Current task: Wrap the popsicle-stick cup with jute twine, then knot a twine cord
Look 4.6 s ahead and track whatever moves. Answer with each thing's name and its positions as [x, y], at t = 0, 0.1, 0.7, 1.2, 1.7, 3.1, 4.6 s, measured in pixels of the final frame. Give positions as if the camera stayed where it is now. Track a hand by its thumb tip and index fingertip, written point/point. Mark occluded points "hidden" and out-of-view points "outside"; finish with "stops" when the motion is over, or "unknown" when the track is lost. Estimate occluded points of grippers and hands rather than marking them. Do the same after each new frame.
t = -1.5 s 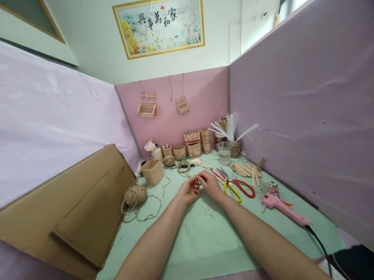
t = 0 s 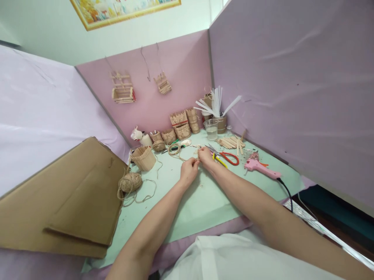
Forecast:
jute twine cord: [198, 159] [198, 159] [193, 157] [193, 161] [194, 159] [187, 156] [191, 159]
left hand: [198, 162]/[199, 165] [198, 161]/[198, 165] [191, 155]/[191, 155] [191, 157]/[193, 158] [197, 160]/[197, 162] [188, 156]/[189, 157] [190, 158]/[193, 157]

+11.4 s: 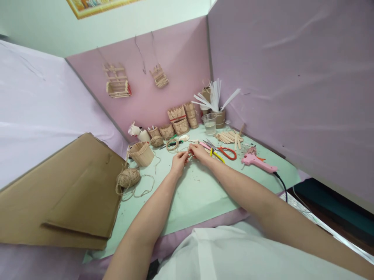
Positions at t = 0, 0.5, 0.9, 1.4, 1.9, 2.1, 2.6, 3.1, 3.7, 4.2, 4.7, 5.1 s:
left hand: [190, 151]/[190, 153] [191, 153]/[191, 153] [195, 157]/[194, 158] [194, 155]/[194, 155] [184, 152]/[185, 151] stops
right hand: [189, 144]/[189, 150] [187, 149]/[189, 150] [191, 146]/[192, 148] [192, 144]/[193, 147] [186, 152]/[186, 151] [185, 152]/[186, 153] [187, 152]/[187, 152] [188, 150]/[189, 149] [189, 151]/[185, 152] [187, 149]/[187, 151] stops

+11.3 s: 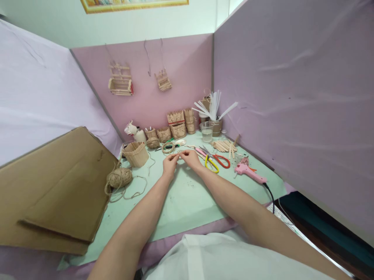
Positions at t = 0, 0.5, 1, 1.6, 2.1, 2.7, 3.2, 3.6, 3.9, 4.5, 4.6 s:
jute twine cord: [179, 155] [177, 159] [181, 156] [182, 157] [187, 157] [186, 155] [181, 156] [173, 157] [172, 160] [182, 157] [185, 159]
left hand: [180, 155]/[179, 155] [177, 156]/[176, 157] [182, 156]/[181, 158] [182, 158]/[183, 160] [188, 160]/[187, 163] [186, 156]/[187, 159] [182, 152]/[182, 155] [170, 150]/[170, 152] [164, 152]/[164, 151] [182, 153]/[183, 154] [186, 157]/[188, 158]
right hand: [181, 154]/[179, 156] [179, 156]/[178, 157] [181, 153]/[180, 154] [181, 154]/[182, 156] [188, 150]/[189, 151] [185, 144]/[186, 149] [182, 146]/[179, 155] [175, 161]/[175, 163] [175, 167]/[175, 170] [181, 147]/[179, 153] [185, 142]/[181, 146]

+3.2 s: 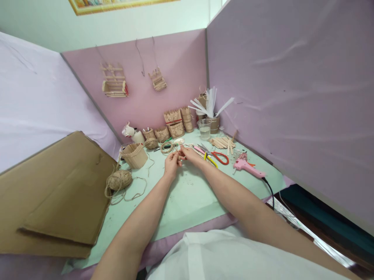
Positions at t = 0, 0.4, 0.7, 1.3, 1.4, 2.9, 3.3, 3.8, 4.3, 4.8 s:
jute twine cord: [179, 156] [172, 157] [171, 160] [180, 156] [183, 158] [166, 152] [179, 152] [178, 153] [182, 155] [184, 154]
small coil of jute twine: [167, 147] [167, 147] [167, 147] [167, 147] [167, 147] [192, 155] [197, 152] [203, 149] stops
left hand: [179, 151]/[180, 154] [168, 149]/[168, 151] [162, 152]/[162, 152] [179, 152]/[180, 153] [184, 156]/[186, 157] [158, 147]/[159, 146] [178, 151]/[179, 152] [179, 154]/[181, 155] [181, 154]/[183, 157] [182, 154]/[183, 158]
right hand: [179, 145]/[177, 155] [173, 160]/[174, 162] [173, 166]/[174, 170] [179, 146]/[177, 152] [182, 141]/[179, 145] [210, 127]/[206, 125] [185, 148]/[187, 140] [179, 149]/[178, 153] [181, 147]/[183, 149] [184, 145]/[185, 151]

